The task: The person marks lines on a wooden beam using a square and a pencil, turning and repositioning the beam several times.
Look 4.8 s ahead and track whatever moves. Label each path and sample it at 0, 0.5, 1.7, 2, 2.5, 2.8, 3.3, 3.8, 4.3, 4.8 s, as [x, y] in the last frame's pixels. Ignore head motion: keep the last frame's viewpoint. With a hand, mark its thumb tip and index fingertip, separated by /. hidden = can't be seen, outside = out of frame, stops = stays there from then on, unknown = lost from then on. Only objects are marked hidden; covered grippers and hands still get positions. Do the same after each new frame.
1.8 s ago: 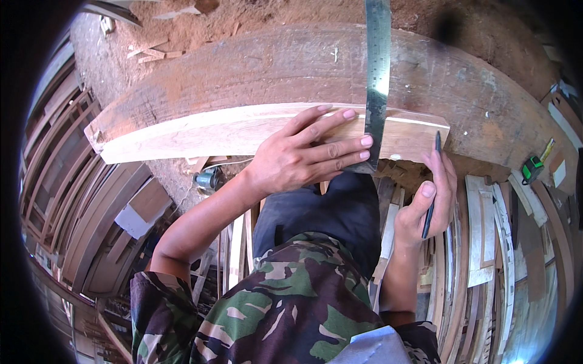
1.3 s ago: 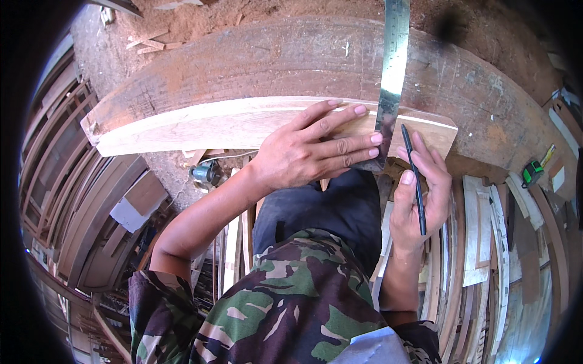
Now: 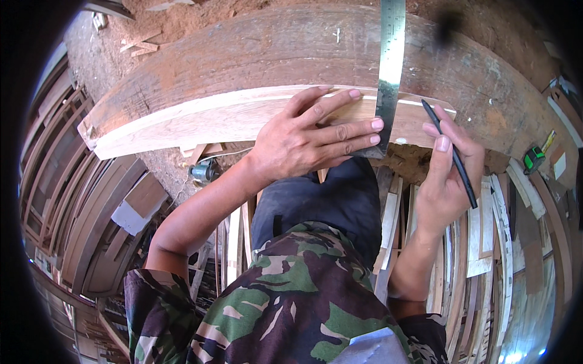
metal try square: [388, 84] [390, 84] [397, 83] [409, 87] [413, 90] [413, 90] [414, 90] [415, 90] [419, 92] [420, 92]
dark pencil: [452, 153] [431, 157] [474, 162] [468, 171] [454, 167] [449, 164] [440, 176] [480, 149] [466, 166] [461, 165]
long pale wooden beam: [260, 116] [262, 116] [269, 115] [279, 114] [283, 114] [284, 114] [286, 113] [284, 113] [290, 113] [292, 112]
left hand: [342, 160]/[379, 138] [342, 162]/[381, 138] [353, 158]/[387, 138] [363, 159]/[398, 141] [367, 160]/[402, 143] unknown
right hand: [437, 138]/[441, 125] [417, 144]/[419, 133] [467, 148]/[467, 134] [463, 160]/[463, 145] [442, 158]/[446, 144] [442, 156]/[442, 142] [431, 166]/[432, 153] [467, 133]/[468, 121] [455, 155]/[458, 143] [448, 156]/[451, 143]

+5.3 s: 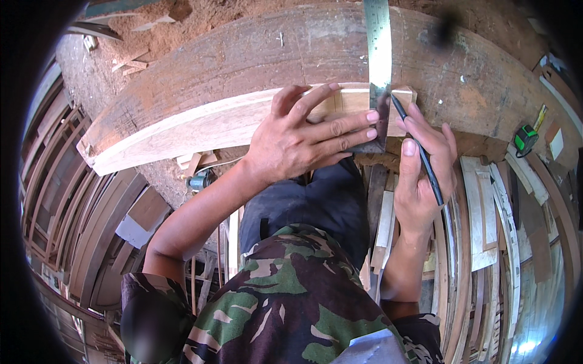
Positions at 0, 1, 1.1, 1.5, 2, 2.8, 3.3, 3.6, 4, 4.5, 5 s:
metal try square: [380, 80] [379, 76] [381, 76] [386, 83] [439, 172] [443, 96] [436, 98] [426, 92] [367, 118] [294, 88] [313, 80]
dark pencil: [420, 147] [423, 149] [414, 138] [411, 199] [429, 203] [431, 128] [429, 127] [421, 122] [361, 150] [314, 145] [345, 166]
long pale wooden beam: [251, 119] [240, 121] [240, 120] [228, 120] [205, 122] [185, 98] [188, 103] [187, 106] [171, 145] [197, 129] [190, 137]
left hand: [343, 155]/[373, 134] [345, 148]/[373, 127] [347, 148]/[374, 127] [346, 152]/[371, 137] [254, 140]/[227, 106] [173, 104]/[160, 97] [177, 99]/[169, 102] [176, 97]/[164, 96] [267, 167]/[276, 146] [268, 140]/[288, 128] [279, 133]/[310, 120]
right hand: [406, 140]/[407, 125] [411, 145]/[412, 123] [403, 136]/[403, 114] [403, 177]/[400, 161] [426, 182]/[416, 175] [427, 108]/[417, 102] [422, 108]/[412, 111] [417, 106]/[408, 104] [346, 133]/[345, 127] [296, 128]/[301, 124] [341, 150]/[339, 140]

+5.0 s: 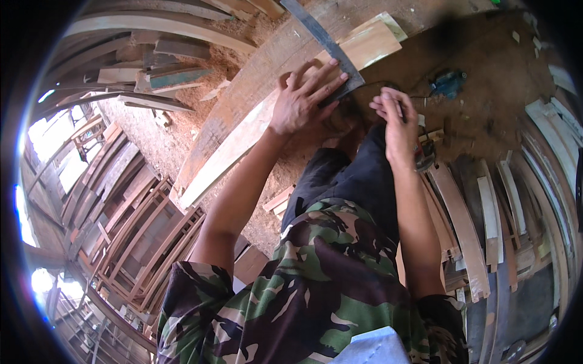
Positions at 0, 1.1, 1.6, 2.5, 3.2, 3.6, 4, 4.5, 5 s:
metal try square: [333, 50] [345, 53] [345, 52] [351, 52] [350, 50] [351, 49] [361, 43] [370, 41] [369, 40]
dark pencil: [399, 109] [393, 81] [385, 70] [412, 80] [393, 68] [406, 83] [429, 90] [432, 88] [416, 71]
long pale wooden beam: [264, 118] [265, 116] [262, 118] [265, 117] [263, 117] [265, 116] [273, 111] stops
left hand: [335, 104]/[347, 76] [339, 100]/[353, 73] [342, 100]/[356, 75] [348, 100]/[357, 71] [348, 100]/[358, 72] [347, 99]/[358, 71] [358, 93]/[370, 66] [364, 91]/[375, 62] [364, 90]/[375, 62]
right hand: [385, 93]/[382, 90] [380, 75]/[383, 70] [370, 68]/[377, 64] [400, 71]/[408, 79] [379, 64]/[385, 62] [394, 78]/[402, 80] [418, 83]/[420, 80] [420, 80]/[422, 77] [408, 68]/[408, 62]

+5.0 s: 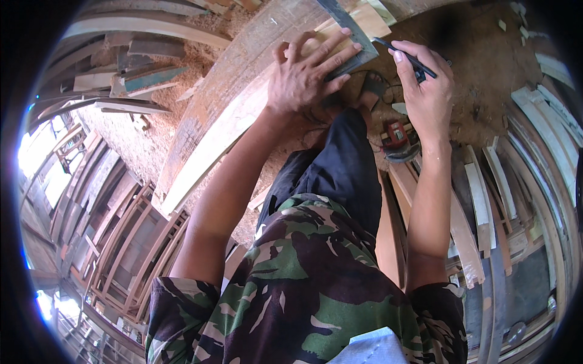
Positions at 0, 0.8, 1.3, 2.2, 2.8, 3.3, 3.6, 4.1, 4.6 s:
metal try square: [352, 25] [355, 23] [357, 23] [354, 21] [348, 12] [432, 6] [472, 9] [465, 9] [486, 56]
dark pencil: [406, 56] [420, 66] [424, 66] [412, 55] [426, 68] hidden hidden hidden hidden
long pale wooden beam: [251, 102] [253, 100] [254, 100] [249, 109] [241, 116] [237, 118] [228, 130] hidden hidden
left hand: [347, 79]/[359, 48] [350, 74]/[362, 46] [352, 74]/[366, 45] [354, 75]/[367, 45] [357, 74]/[370, 46] [283, 109]/[255, 74] [246, 131]/[230, 100] [55, 150]/[37, 129] unknown
right hand: [397, 53]/[397, 47] [411, 63]/[412, 56] [414, 61]/[415, 57] [402, 49]/[399, 40] [406, 58]/[402, 55] [443, 47]/[440, 49] [477, 40]/[471, 40] [456, 29]/[450, 31] [472, 76]/[464, 76]

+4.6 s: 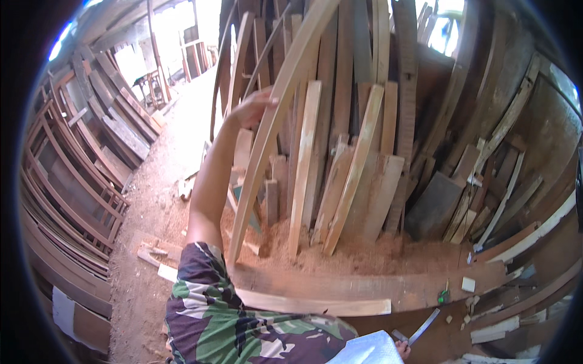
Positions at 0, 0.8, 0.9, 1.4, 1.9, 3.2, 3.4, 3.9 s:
metal try square: [420, 330] outside outside hidden hidden outside outside [437, 329]
long pale wooden beam: [273, 109] [284, 152] [286, 152] [301, 175] stops
long wooden beam with white patches: [358, 164] [358, 164] [358, 164] [358, 164] [359, 149] [414, 224] [363, 283] [298, 299]
left hand: [280, 100]/[287, 86] [298, 160]/[272, 141] [299, 164]/[273, 145] [323, 211]/[313, 193] [366, 170]/[350, 157] [372, 240]/[379, 207] [316, 288]/[330, 262] [266, 306]/[278, 285]
right hand: [407, 340]/[403, 340] outside outside outside outside outside outside [422, 343]/[417, 346]

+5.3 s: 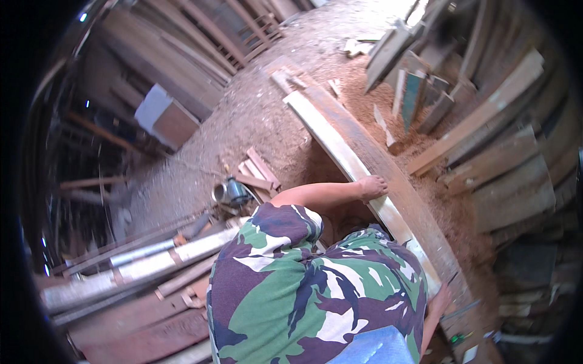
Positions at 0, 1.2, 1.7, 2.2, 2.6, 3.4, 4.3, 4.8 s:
dark pencil: [451, 279] [451, 279] [451, 279] [451, 279] [451, 279] [451, 279] [451, 279] [437, 330]
long wooden beam with white patches: [369, 187] [380, 189] [373, 191] [389, 210] [405, 239] [422, 251] stops
left hand: [362, 203]/[384, 192] [376, 201]/[395, 194] [373, 201]/[387, 195] [366, 216]/[399, 198] [394, 251]/[421, 246] [406, 256]/[436, 244] [411, 255]/[440, 247] [409, 255]/[436, 244]
right hand: [430, 297]/[444, 282] [428, 298]/[444, 288] [423, 299]/[439, 284] [420, 290]/[441, 276] [442, 302]/[451, 299] [442, 300]/[447, 298] [444, 306]/[454, 309] [440, 323]/[441, 320]

